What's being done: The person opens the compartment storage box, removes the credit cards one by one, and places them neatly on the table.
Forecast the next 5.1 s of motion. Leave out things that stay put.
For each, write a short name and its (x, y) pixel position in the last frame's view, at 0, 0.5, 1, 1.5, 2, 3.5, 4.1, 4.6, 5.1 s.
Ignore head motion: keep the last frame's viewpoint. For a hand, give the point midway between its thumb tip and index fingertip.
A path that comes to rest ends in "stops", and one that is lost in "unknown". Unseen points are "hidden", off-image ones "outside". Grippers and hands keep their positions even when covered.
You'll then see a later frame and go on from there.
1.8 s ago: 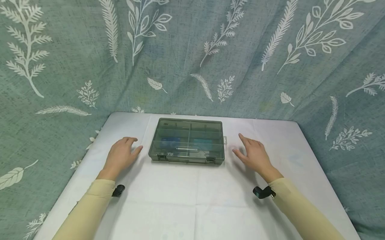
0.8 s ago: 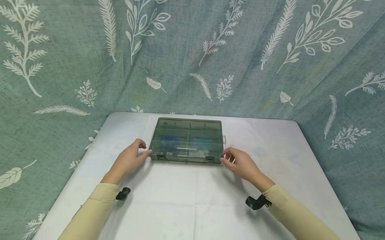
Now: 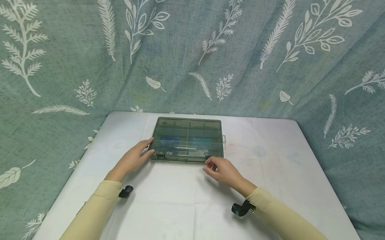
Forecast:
right hand: (196, 167) (186, 169) (175, 168) (165, 168) (159, 164) (152, 157) (151, 157) (151, 162) (151, 163)

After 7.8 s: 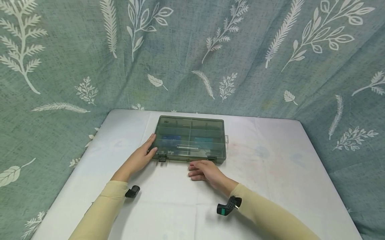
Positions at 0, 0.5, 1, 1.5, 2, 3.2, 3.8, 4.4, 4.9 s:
right hand: (184, 163) (193, 163) (200, 160) (199, 160) (199, 163) (203, 164) (213, 164) (221, 154) (215, 151)

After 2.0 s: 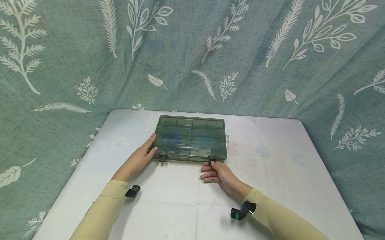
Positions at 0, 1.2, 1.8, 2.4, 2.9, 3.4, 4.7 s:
right hand: (200, 163) (204, 164) (213, 164) (222, 154) (216, 151) stops

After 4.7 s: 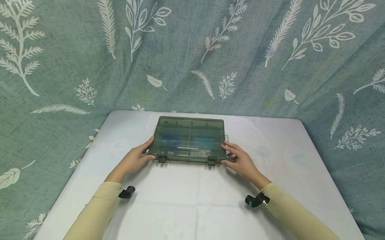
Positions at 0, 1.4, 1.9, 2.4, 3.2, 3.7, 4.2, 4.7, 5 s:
translucent gray-green compartment storage box: (189, 140) (188, 143) (187, 146) (186, 150) (185, 157) (186, 160) (185, 161) (185, 159) (185, 158)
left hand: (148, 146) (145, 147) (143, 147) (140, 146) (137, 141) (136, 138) (135, 135) (131, 127) (132, 122)
right hand: (214, 153) (216, 155) (217, 154) (219, 153) (222, 145) (223, 142) (223, 138) (223, 130) (222, 125)

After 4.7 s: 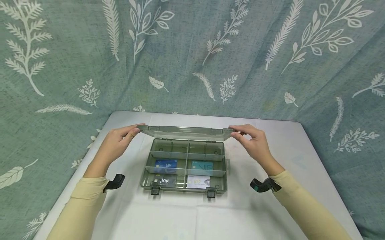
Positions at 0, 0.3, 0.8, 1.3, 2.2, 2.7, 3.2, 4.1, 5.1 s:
translucent gray-green compartment storage box: (186, 160) (186, 158) (186, 157) (186, 155) stops
left hand: (133, 128) (134, 122) (136, 116) (137, 113) (140, 108) (142, 111) (145, 119) (147, 124) (150, 134)
right hand: (224, 132) (223, 126) (224, 121) (222, 116) (221, 112) (222, 114) (221, 118) (218, 127) (215, 132)

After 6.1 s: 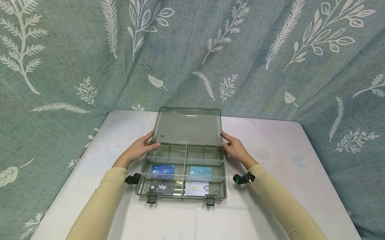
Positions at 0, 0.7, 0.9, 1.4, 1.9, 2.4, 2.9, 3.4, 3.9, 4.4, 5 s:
left hand: (150, 136) (149, 136) (150, 137) (149, 139) (147, 144) (146, 147) (145, 154) (144, 160) (144, 163) stops
right hand: (214, 137) (214, 139) (214, 138) (215, 138) (215, 140) (216, 142) (213, 145) (209, 153) (209, 161) (205, 164) (199, 165)

